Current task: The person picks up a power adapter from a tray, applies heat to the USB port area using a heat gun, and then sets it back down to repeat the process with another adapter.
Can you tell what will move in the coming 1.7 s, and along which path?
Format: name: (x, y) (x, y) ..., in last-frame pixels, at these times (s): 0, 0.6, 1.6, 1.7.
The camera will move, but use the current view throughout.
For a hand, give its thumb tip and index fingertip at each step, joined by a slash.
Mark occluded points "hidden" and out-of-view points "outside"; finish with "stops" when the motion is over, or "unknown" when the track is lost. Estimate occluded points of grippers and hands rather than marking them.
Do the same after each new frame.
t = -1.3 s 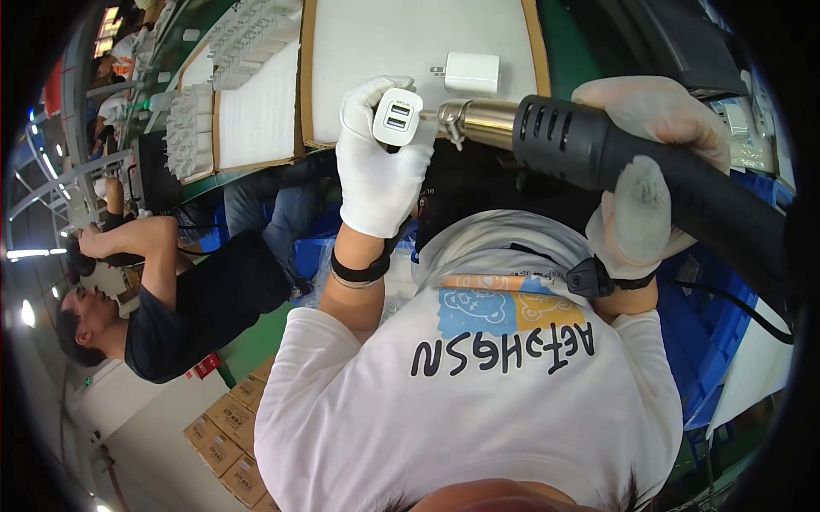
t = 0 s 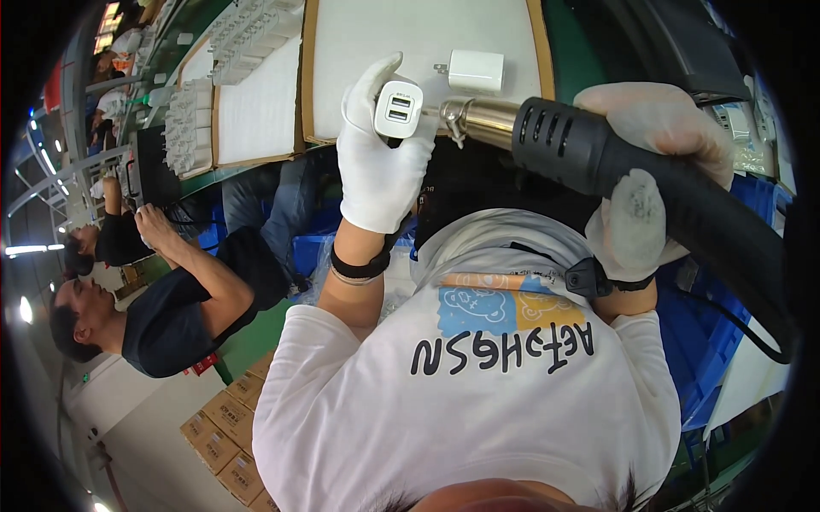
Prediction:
black heat gun: (609, 160) (599, 168) (615, 206) (614, 212)
right hand: (614, 204)/(656, 130) (611, 222)/(646, 125) (621, 243)/(662, 156) (622, 251)/(662, 162)

